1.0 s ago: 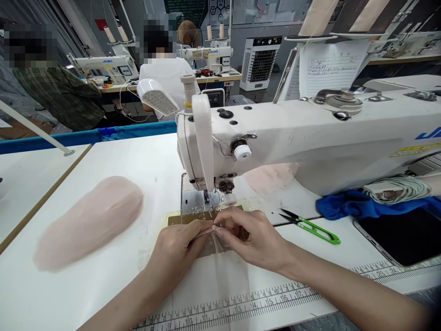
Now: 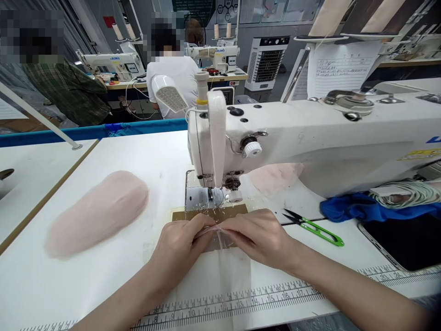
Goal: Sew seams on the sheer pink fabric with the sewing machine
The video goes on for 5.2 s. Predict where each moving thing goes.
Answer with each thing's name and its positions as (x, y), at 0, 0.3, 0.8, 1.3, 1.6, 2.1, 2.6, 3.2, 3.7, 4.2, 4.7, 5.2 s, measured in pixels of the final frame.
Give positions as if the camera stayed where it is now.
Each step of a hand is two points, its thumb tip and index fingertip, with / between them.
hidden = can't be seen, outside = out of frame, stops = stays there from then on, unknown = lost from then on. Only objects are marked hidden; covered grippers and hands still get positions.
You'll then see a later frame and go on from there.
sheer pink fabric piece: (222, 262) (219, 285) (217, 243) (217, 234) (218, 233) (221, 237) (222, 235) (220, 234) stops
left hand: (213, 228)/(212, 233) (216, 248)/(204, 262) (202, 221)/(210, 216) (211, 221)/(218, 206) (213, 222)/(215, 205) (219, 237)/(217, 218) (216, 229)/(216, 211) (214, 222)/(214, 203) (216, 223)/(215, 202) (215, 223)/(215, 203) (213, 220)/(215, 202) (211, 268)/(207, 251)
right hand: (228, 230)/(221, 231) (217, 244)/(222, 254) (217, 211)/(217, 217) (222, 211)/(216, 206) (222, 209)/(220, 208) (221, 213)/(213, 206) (230, 208)/(225, 202) (230, 212)/(221, 209) (229, 212)/(222, 209) (229, 211)/(221, 208) (230, 210)/(219, 206) (233, 240)/(231, 238)

